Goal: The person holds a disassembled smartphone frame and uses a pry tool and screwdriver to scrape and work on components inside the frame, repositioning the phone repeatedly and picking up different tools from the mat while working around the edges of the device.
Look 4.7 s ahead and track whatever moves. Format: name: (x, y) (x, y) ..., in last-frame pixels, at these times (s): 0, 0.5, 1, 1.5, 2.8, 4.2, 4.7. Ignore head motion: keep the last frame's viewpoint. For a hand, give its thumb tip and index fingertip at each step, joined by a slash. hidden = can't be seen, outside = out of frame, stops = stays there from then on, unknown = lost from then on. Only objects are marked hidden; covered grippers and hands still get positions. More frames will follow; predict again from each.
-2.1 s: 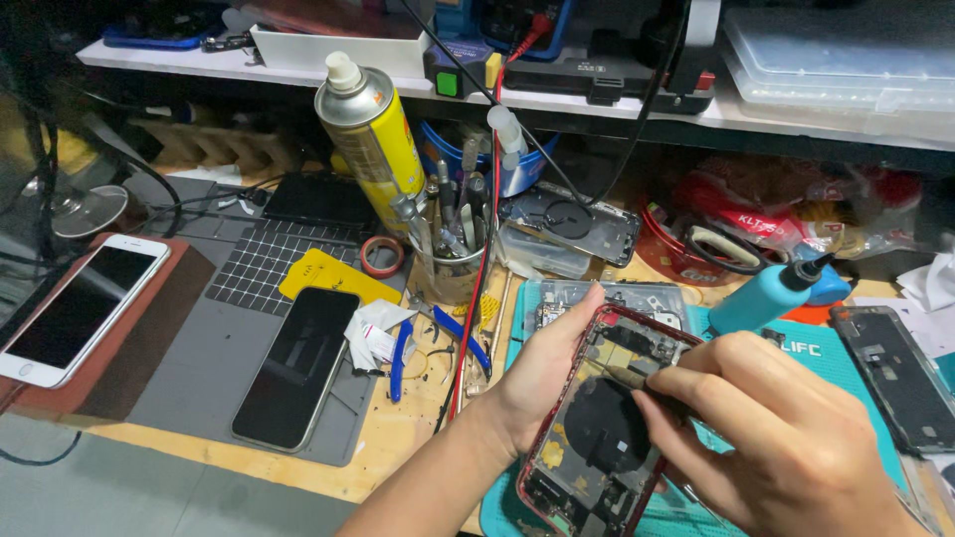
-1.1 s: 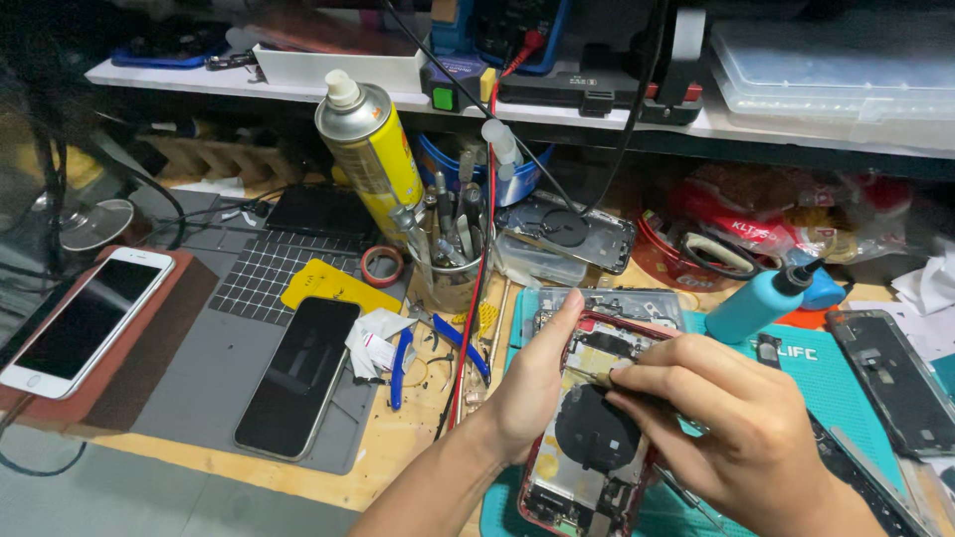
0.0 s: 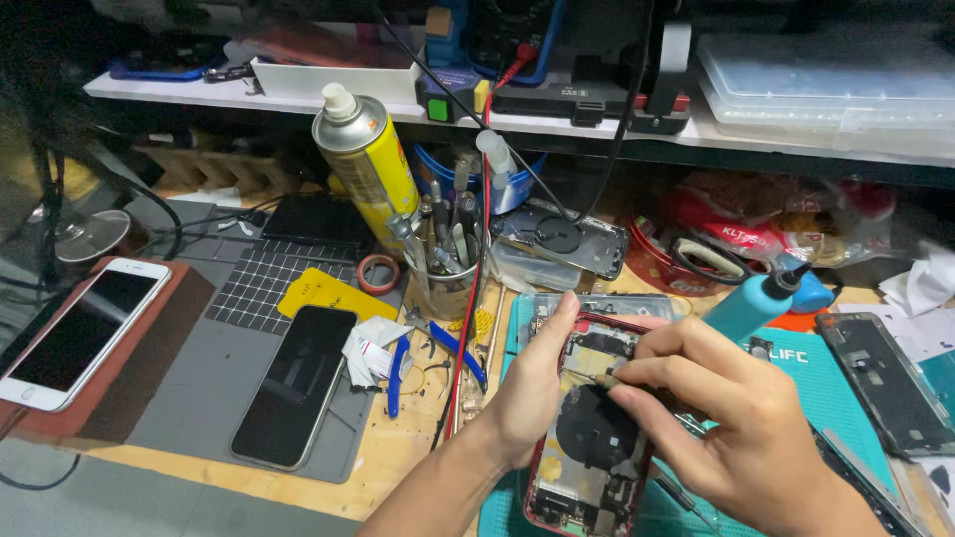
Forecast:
red phone frame: (594, 428) (595, 424) (592, 415) (527, 358) (463, 345) (598, 437) (594, 438)
brass screwdriver with dark cap: (642, 391) (652, 391) (654, 384) (715, 380) (622, 372) (622, 411) (618, 412)
left hand: (571, 295)/(643, 313) (568, 292)/(643, 308) (561, 287)/(642, 305) (461, 261)/(560, 294) (381, 255)/(495, 278) (581, 305)/(654, 340) (577, 306)/(649, 344)
right hand: (619, 404)/(622, 371) (623, 404)/(623, 376) (621, 396)/(623, 356) (701, 401)/(697, 366) (604, 390)/(597, 403) (641, 448)/(648, 418) (636, 443)/(641, 418)

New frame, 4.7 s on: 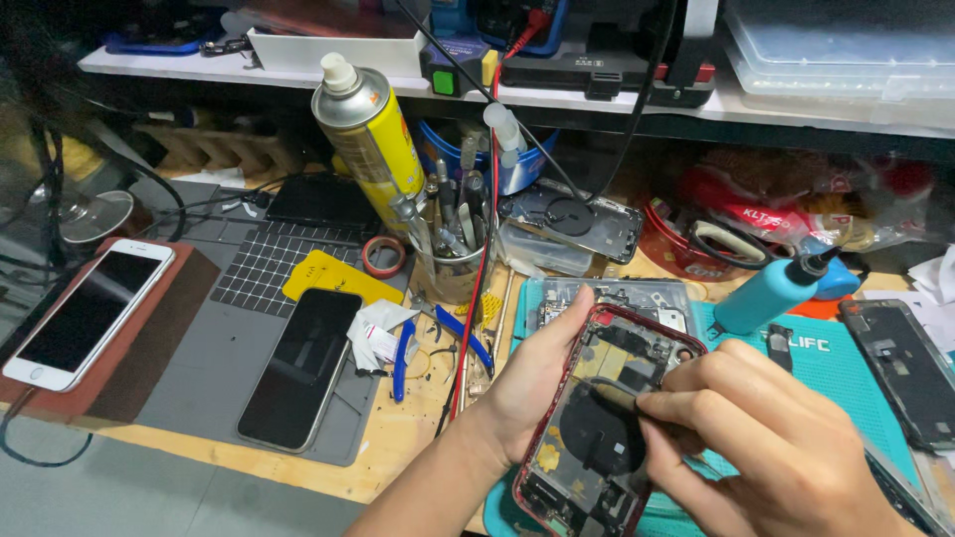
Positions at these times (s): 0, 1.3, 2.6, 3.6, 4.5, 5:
red phone frame: (603, 425) (594, 416) (595, 409) (595, 406) (509, 338) (493, 334)
brass screwdriver with dark cap: (628, 400) (622, 389) (640, 386) (650, 389) (728, 364) (665, 366)
left hand: (587, 291)/(662, 331) (558, 286)/(632, 304) (558, 280)/(643, 302) (553, 279)/(631, 300) (438, 243)/(541, 277) (413, 240)/(526, 266)
right hand: (646, 432)/(653, 407) (612, 406)/(616, 377) (615, 403)/(612, 362) (612, 408)/(624, 361) (714, 372)/(723, 346) (655, 370)/(643, 370)

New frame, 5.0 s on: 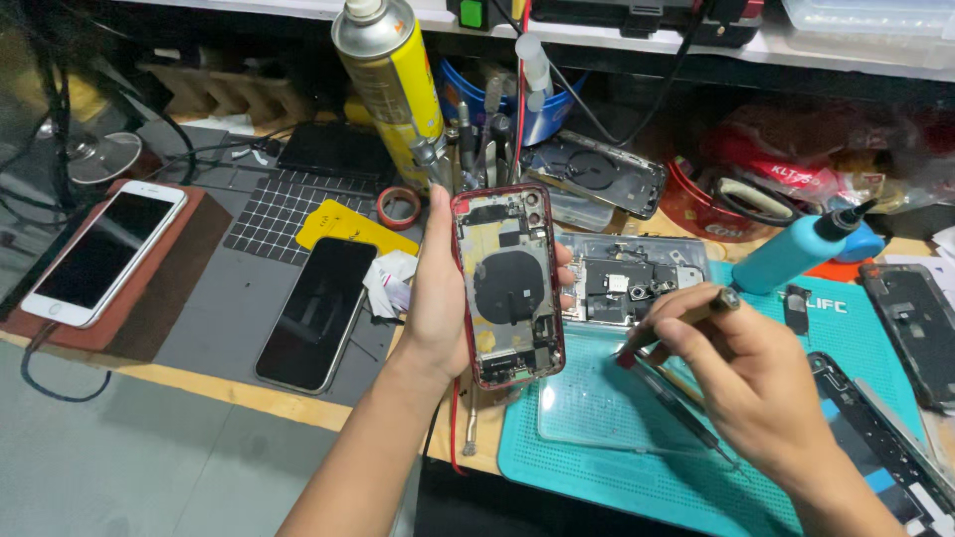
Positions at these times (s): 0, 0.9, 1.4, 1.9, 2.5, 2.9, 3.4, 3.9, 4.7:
red phone frame: (509, 286) (584, 342) (515, 311) (530, 309) (601, 339) (608, 360) (603, 370) (594, 372) (595, 368)
brass screwdriver with dark cap: (679, 324) (781, 314) (605, 386) (565, 422) hidden hidden hidden hidden hidden
curved metal tweezers: (722, 364) (722, 364) (722, 364) (722, 364) (769, 337) (760, 299) (755, 314) (769, 317) (753, 321)
left hand: (431, 188)/(545, 219) (535, 199)/(655, 281) (443, 197)/(565, 225) (475, 204)/(579, 227) (544, 220)/(665, 264) (576, 246)/(682, 304) (591, 251)/(678, 317) (572, 249)/(667, 313) (573, 248)/(669, 311)
right hand: (670, 327)/(657, 327) (755, 310)/(749, 305) (621, 426)/(593, 391) (691, 373)/(694, 336) (761, 353)/(756, 331) (728, 330)/(725, 300) (718, 341)/(715, 318) (726, 336)/(723, 316) (708, 347)/(702, 321)

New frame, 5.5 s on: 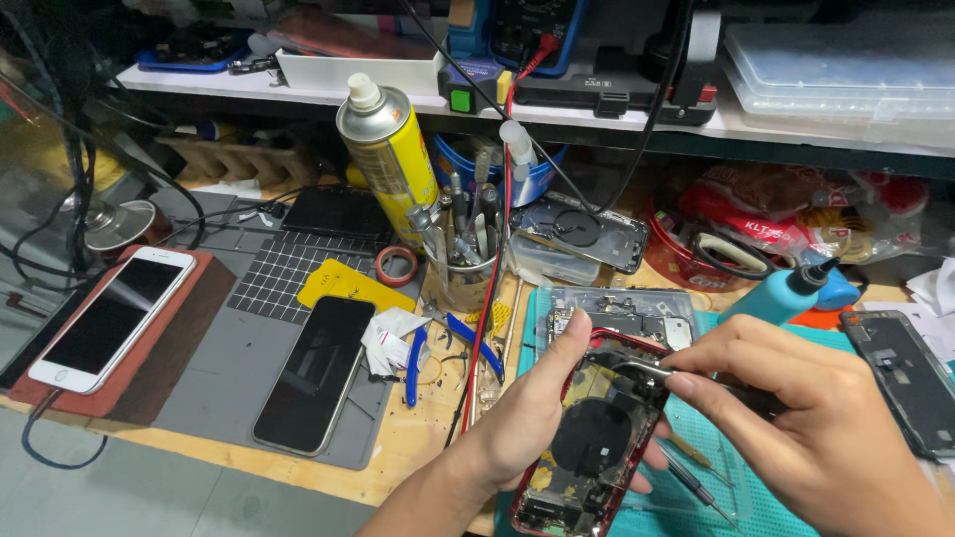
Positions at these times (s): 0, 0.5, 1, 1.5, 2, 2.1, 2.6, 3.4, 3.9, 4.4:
red phone frame: (591, 436) (597, 420) (601, 379) (603, 372) (583, 347) (583, 343) (580, 355) (583, 361) stops
curved metal tweezers: (694, 382) (702, 369) (601, 394) (597, 394) (591, 397) (593, 394) (625, 406) (591, 414) (590, 405) (598, 407)
left hand: (574, 316)/(664, 383) (521, 288)/(660, 352) (490, 303)/(638, 297) (499, 311)/(629, 295) (506, 330)/(608, 273) (512, 330)/(606, 268) (465, 288)/(612, 265) (463, 276)/(623, 269) (460, 281)/(620, 265) (466, 288)/(619, 268)
right hand: (686, 391)/(681, 372) (691, 380)/(700, 350) (599, 399)/(615, 384) (593, 401)/(606, 390) (587, 402)/(607, 393) (587, 399)/(609, 389) (604, 398)/(622, 379) (582, 416)/(597, 399) (590, 418)/(603, 401) (589, 405)/(609, 395)

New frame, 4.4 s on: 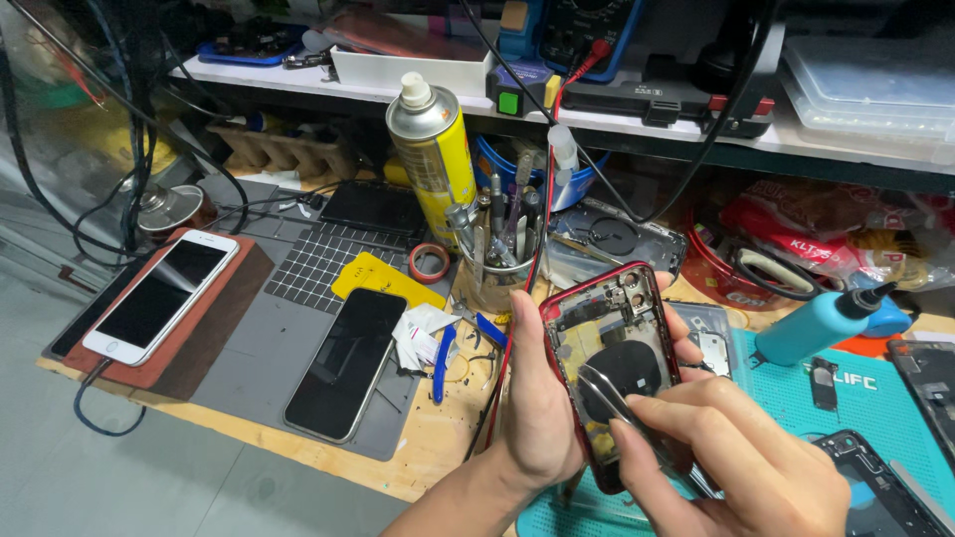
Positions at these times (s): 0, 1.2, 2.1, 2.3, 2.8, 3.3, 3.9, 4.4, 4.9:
curved metal tweezers: (630, 418) (627, 412) (629, 415) (627, 415) (625, 414) (624, 405) (611, 391) (615, 379) (655, 387)
left hand: (502, 289)/(657, 278) (516, 287)/(674, 331) (507, 296)/(659, 304) (508, 294)/(669, 323) (508, 293)/(668, 325) (508, 295)/(655, 286) (522, 298)/(658, 305) (520, 300)/(644, 315) (518, 279)/(640, 290)
right hand: (620, 415)/(643, 406) (615, 406)/(632, 394) (616, 411)/(633, 399) (611, 410)/(629, 402) (608, 409)/(628, 398) (618, 406)/(639, 395) (608, 400)/(630, 390) (624, 394)/(640, 389) (656, 405)/(677, 391)

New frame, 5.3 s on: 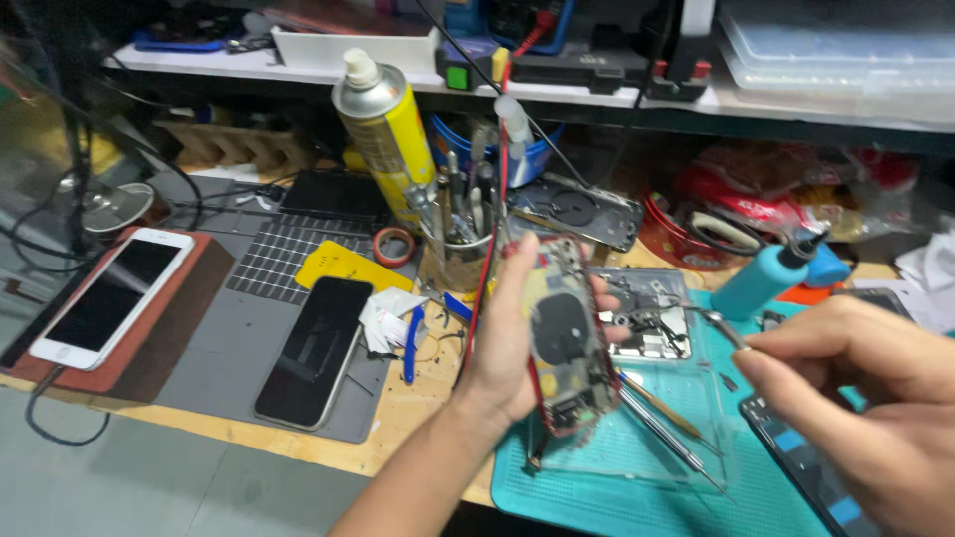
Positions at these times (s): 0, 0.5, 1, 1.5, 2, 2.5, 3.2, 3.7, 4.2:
red phone frame: (560, 334) (517, 346) (531, 352) (606, 376) (615, 335) (588, 290) (636, 299) (595, 307) (555, 313)
curved metal tweezers: (739, 343) (710, 308) (684, 321) (716, 305) (752, 305) (730, 346) (717, 426) (754, 374) (756, 394)
left hand: (520, 237)/(584, 255) (472, 247)/(540, 266) (486, 254)/(554, 273) (579, 247)/(688, 304) (550, 255)/(658, 297) (528, 225)/(631, 239) (574, 231)/(696, 259) (544, 241)/(636, 257) (508, 263)/(599, 282)
right hand: (752, 371)/(752, 358) (722, 321)/(731, 317) (680, 332)/(691, 318) (701, 306)/(678, 306) (723, 301)/(705, 306) (677, 357)/(680, 324) (669, 416)/(673, 384) (734, 383)/(725, 350) (745, 403)/(773, 396)

